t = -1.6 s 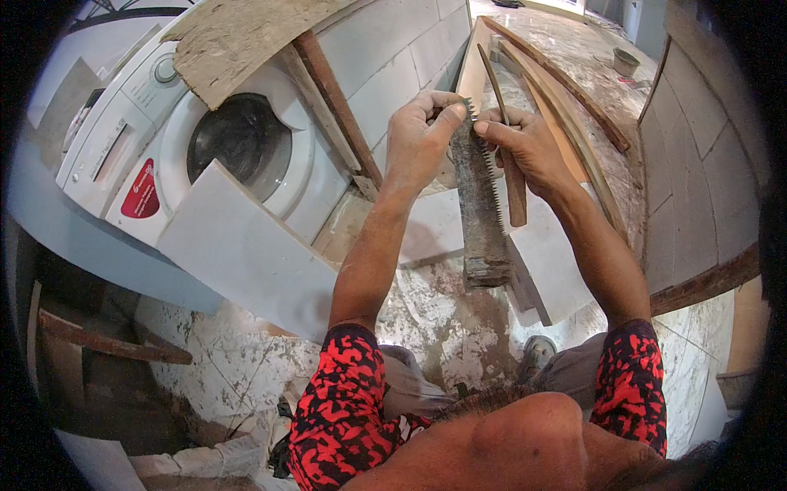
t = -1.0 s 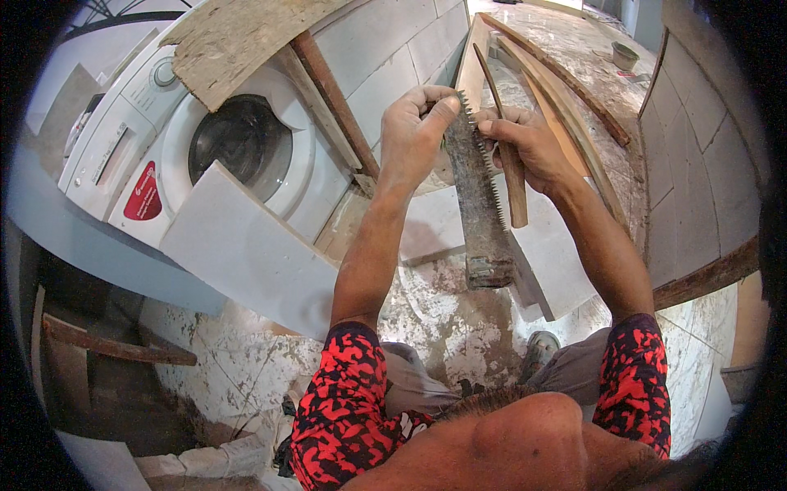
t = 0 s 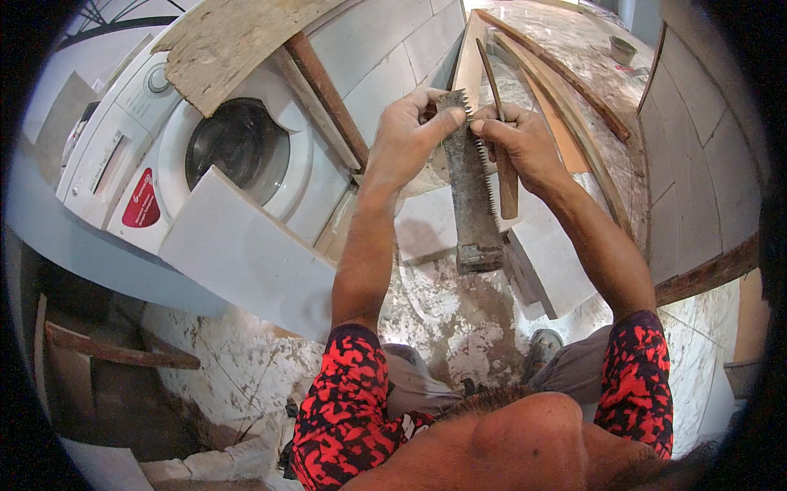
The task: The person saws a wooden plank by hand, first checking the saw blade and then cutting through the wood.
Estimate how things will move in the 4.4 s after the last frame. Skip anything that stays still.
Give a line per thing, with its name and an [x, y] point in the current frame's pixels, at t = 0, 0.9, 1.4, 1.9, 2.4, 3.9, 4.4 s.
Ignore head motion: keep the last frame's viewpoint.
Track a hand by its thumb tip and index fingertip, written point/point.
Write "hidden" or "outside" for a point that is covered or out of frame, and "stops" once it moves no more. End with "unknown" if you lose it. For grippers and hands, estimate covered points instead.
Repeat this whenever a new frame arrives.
left hand: [459, 108]/[457, 108] [460, 114]/[456, 118] [454, 113]/[457, 108] [464, 124]/[462, 122] [458, 118]/[456, 114] stops

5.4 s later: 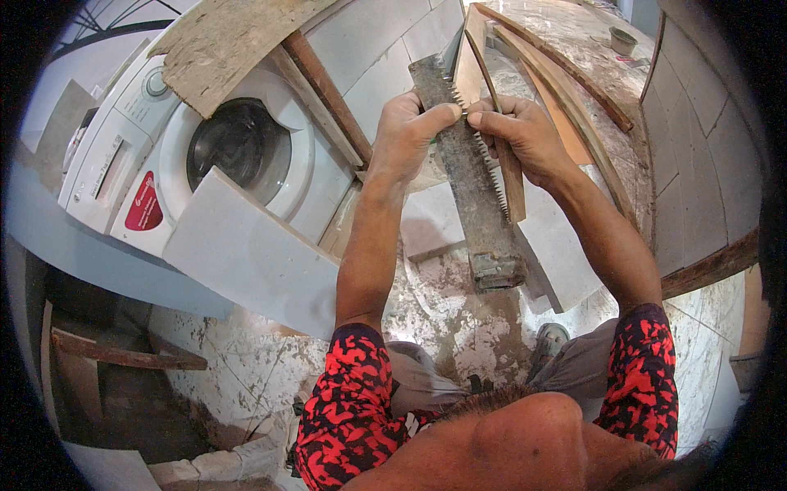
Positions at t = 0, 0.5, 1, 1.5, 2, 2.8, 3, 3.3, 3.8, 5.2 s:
rusty hand saw: [469, 176] [470, 170] [471, 173] [466, 168] [468, 172] [468, 173] [465, 171] [471, 167] [526, 151] [543, 268]
metal file with wooden handle: [502, 123] [503, 121] [505, 121] [505, 122] [502, 125] [498, 130] [497, 129] [503, 123] [540, 100] [510, 258]
left hand: [455, 107]/[457, 100] [461, 119]/[460, 118] [451, 111]/[453, 106] [447, 110]/[449, 102] [447, 106]/[449, 100] [455, 111]/[458, 102] [452, 109]/[455, 103] [457, 106]/[459, 102] [491, 104]/[491, 98] [498, 277]/[493, 271]
right hand: [473, 119]/[468, 118] [472, 122]/[474, 120] [481, 116]/[466, 110] [479, 121]/[464, 113] [478, 124]/[465, 118] [472, 119]/[467, 123] [469, 122]/[462, 122] [473, 120]/[469, 119] [512, 109]/[509, 109] [520, 270]/[519, 265]

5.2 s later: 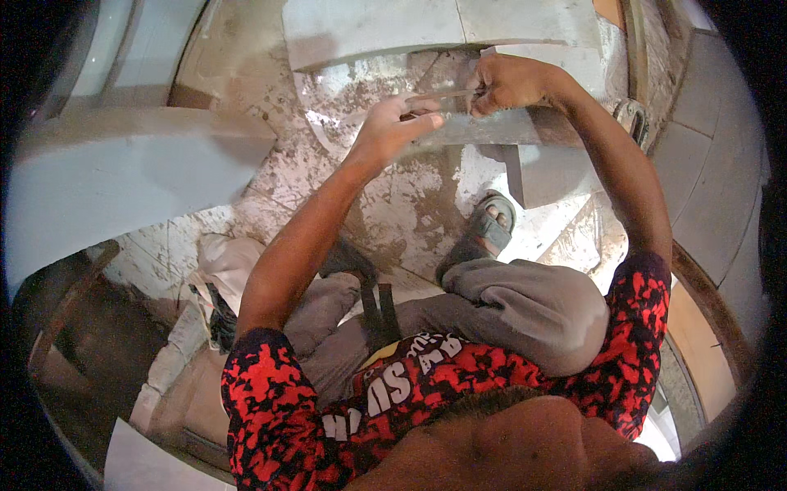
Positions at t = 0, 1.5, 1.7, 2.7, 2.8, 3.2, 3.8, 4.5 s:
rusty hand saw: [516, 126] [535, 156] [540, 150] [565, 141] stops
metal file with wooden handle: [465, 93] [511, 130] [561, 124] [538, 189] [538, 187] [535, 185] [535, 187] [524, 161]
left hand: [442, 121]/[434, 105] [495, 159]/[498, 150] [491, 160]/[495, 148] [504, 150]/[505, 140] [506, 150]/[505, 140] [506, 151]/[503, 142] [511, 160]/[505, 167] [512, 164]/[506, 164]
right hand: [480, 116]/[477, 107] [509, 140]/[509, 129] [536, 128]/[532, 111] [540, 215]/[541, 184] [539, 215]/[540, 184] [536, 220]/[536, 186] [532, 226]/[533, 190] [524, 197]/[529, 160]

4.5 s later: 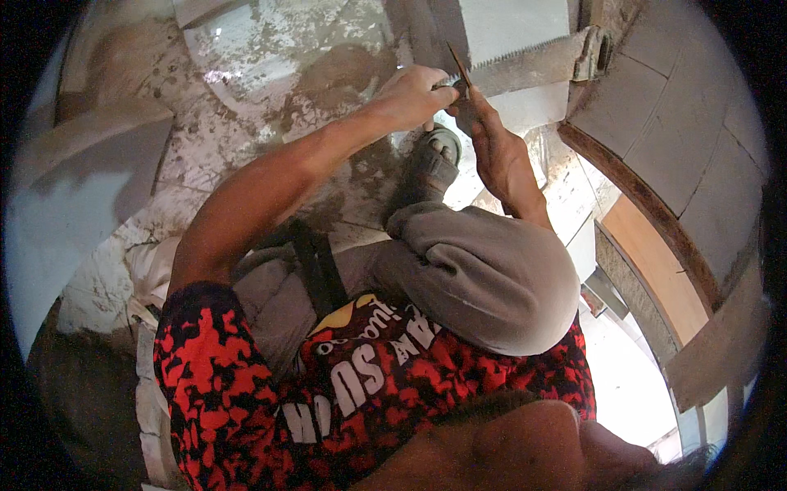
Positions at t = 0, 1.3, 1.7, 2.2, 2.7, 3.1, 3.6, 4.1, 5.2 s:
metal file with wooden handle: [472, 93] [505, 125] [495, 131] [486, 135] [465, 90] [486, 118] [483, 124] [472, 113] [485, 83]
left hand: [459, 97]/[449, 97] [455, 93]/[450, 65] [452, 93]/[446, 66] [452, 94]/[446, 65] [451, 92]/[441, 70] [455, 93]/[446, 69] [454, 95]/[447, 69] [451, 95]/[443, 72] [461, 92]/[453, 63]
right hand: [476, 132]/[478, 92] [505, 133]/[503, 103] [491, 145]/[492, 115] [486, 151]/[485, 120] [466, 130]/[467, 87] [483, 139]/[486, 102] [481, 155]/[482, 118] [469, 144]/[469, 106] [483, 115]/[487, 79]

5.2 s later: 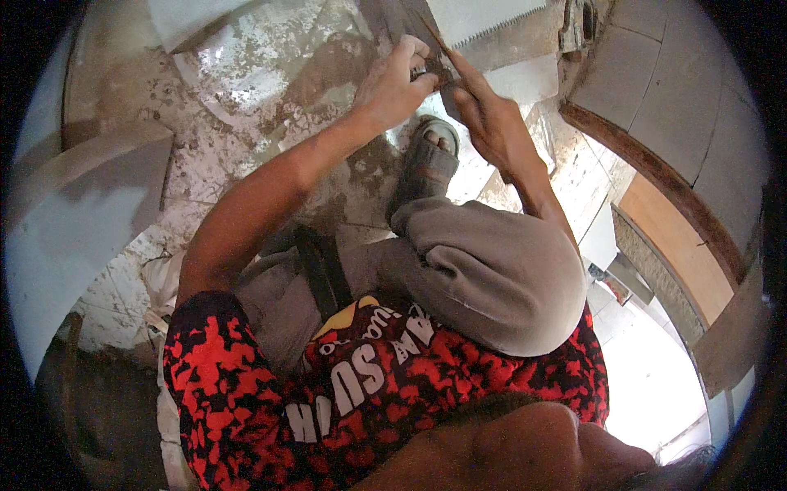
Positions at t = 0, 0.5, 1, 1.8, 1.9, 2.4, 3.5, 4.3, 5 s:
metal file with wooden handle: [455, 61] [461, 99] [442, 67] [438, 61] [450, 75] [467, 107] [449, 68] [468, 86] [468, 113]
left hand: [435, 75]/[423, 49] [425, 74]/[417, 48] [429, 73]/[418, 48] [433, 75]/[421, 51] [426, 75]/[415, 51] [424, 76]/[412, 54] [429, 75]/[419, 53] [429, 75]/[420, 50] [416, 85]/[410, 59]
right hand: [458, 94]/[456, 57] [465, 127]/[463, 88] [448, 107]/[449, 64] [449, 103]/[444, 62] [455, 105]/[452, 65] [460, 130]/[456, 90] [453, 98]/[452, 58] [459, 99]/[457, 62] [464, 124]/[456, 91]

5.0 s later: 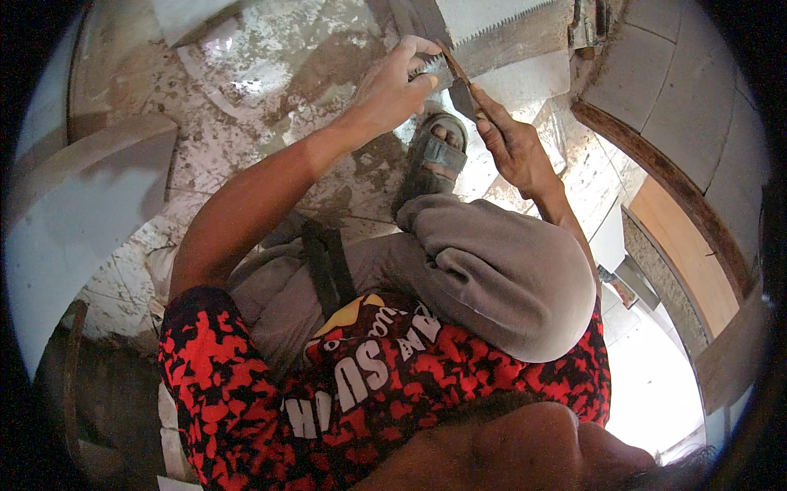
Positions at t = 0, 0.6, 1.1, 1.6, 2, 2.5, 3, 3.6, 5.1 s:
metal file with wooden handle: [484, 110] [479, 88] [486, 111] [476, 83] [484, 109] [481, 86] [485, 108] [486, 94] [490, 117]
right hand: [480, 121]/[474, 87] [472, 93]/[467, 60] [485, 125]/[477, 93] [473, 90]/[466, 58] [483, 121]/[477, 90] [476, 89]/[470, 60] [485, 120]/[479, 91] [481, 101]/[474, 69] [486, 124]/[479, 95]

